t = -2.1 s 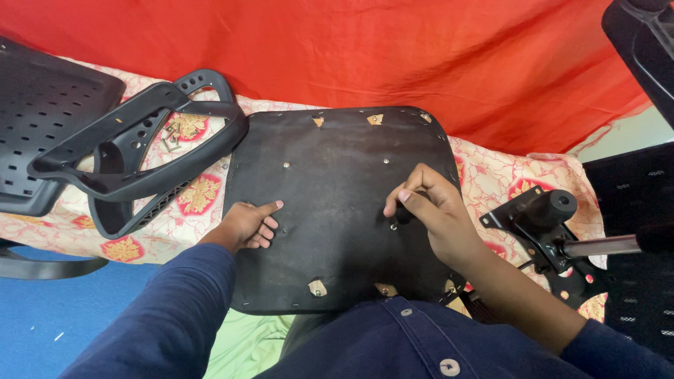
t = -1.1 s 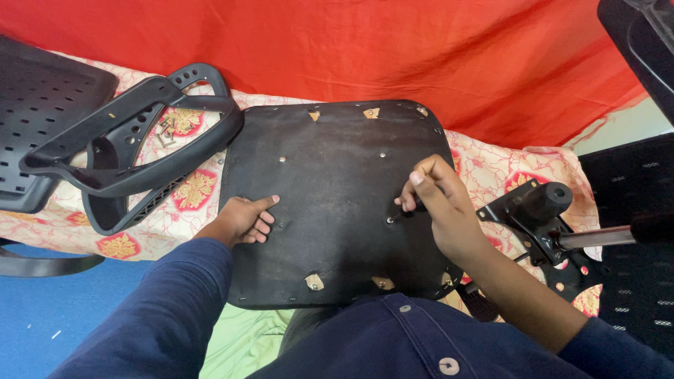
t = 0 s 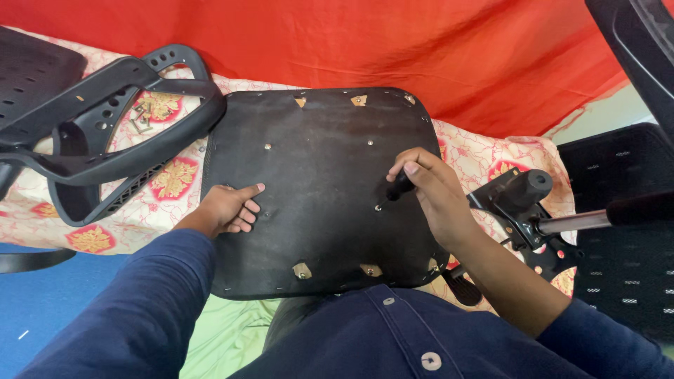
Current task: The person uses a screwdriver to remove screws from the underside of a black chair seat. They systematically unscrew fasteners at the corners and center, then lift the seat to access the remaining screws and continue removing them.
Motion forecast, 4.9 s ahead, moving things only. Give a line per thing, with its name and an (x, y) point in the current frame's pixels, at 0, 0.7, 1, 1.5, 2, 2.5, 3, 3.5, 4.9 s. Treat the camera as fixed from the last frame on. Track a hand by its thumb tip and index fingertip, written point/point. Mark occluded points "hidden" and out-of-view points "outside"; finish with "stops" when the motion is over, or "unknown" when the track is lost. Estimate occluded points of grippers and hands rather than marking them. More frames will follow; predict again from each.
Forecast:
right hand: (411, 164)/(395, 173) (404, 166)/(394, 173) (386, 172)/(391, 182) (388, 176)/(395, 181) (408, 159)/(384, 169) (398, 160)/(393, 168) (390, 172)/(403, 178) (401, 168)/(379, 173) (395, 160)/(387, 170)

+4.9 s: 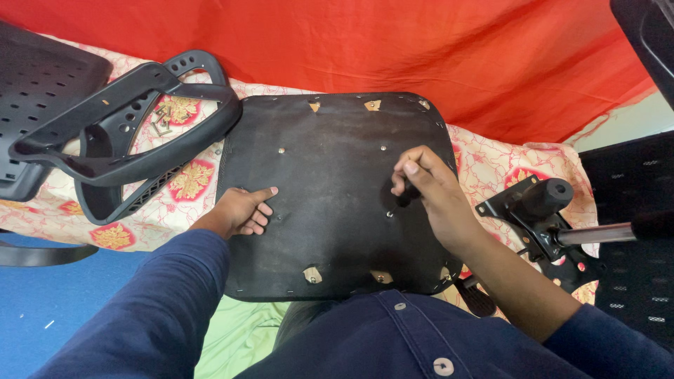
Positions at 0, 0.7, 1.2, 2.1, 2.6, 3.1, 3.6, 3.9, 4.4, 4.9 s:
right hand: (409, 165)/(400, 175) (406, 167)/(404, 177) (400, 176)/(402, 179) (413, 163)/(409, 176) (417, 170)/(416, 177) (424, 161)/(403, 172) (414, 168)/(409, 177) (409, 174)/(396, 176) (439, 163)/(409, 161) (427, 164)/(428, 169)

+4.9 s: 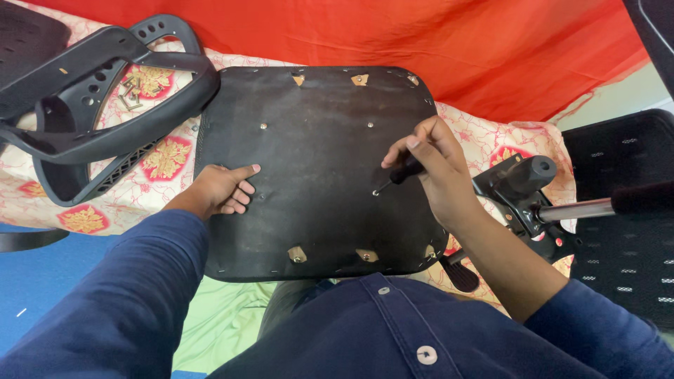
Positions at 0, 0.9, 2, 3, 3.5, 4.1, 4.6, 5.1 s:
black-handled screwdriver: (403, 172) (400, 173) (393, 167) (391, 167) (392, 176) (392, 171) (394, 163) (397, 170)
right hand: (416, 138)/(416, 143) (405, 140)/(405, 151) (410, 135)/(383, 148) (400, 144)/(382, 155) (388, 147)/(388, 157) (396, 144)/(399, 151) (411, 133)/(381, 141) (400, 139)/(398, 151)

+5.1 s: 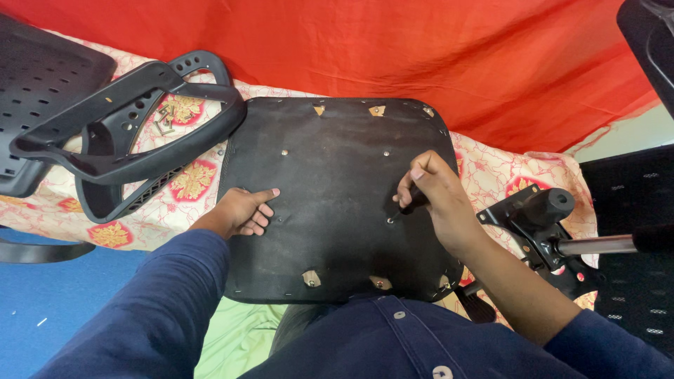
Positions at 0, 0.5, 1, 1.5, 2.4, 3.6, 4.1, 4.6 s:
left hand: (278, 191)/(267, 212) (278, 191)/(266, 213) (278, 191)/(266, 212) (278, 191)/(267, 213) (278, 191)/(267, 212) (279, 190)/(267, 212) (279, 190)/(269, 211) (291, 196)/(282, 217)
right hand: (417, 170)/(415, 181) (411, 174)/(417, 184) (425, 166)/(398, 173) (412, 168)/(413, 180) (425, 162)/(403, 170) (411, 174)/(418, 183) (421, 168)/(401, 175) (432, 169)/(430, 174)

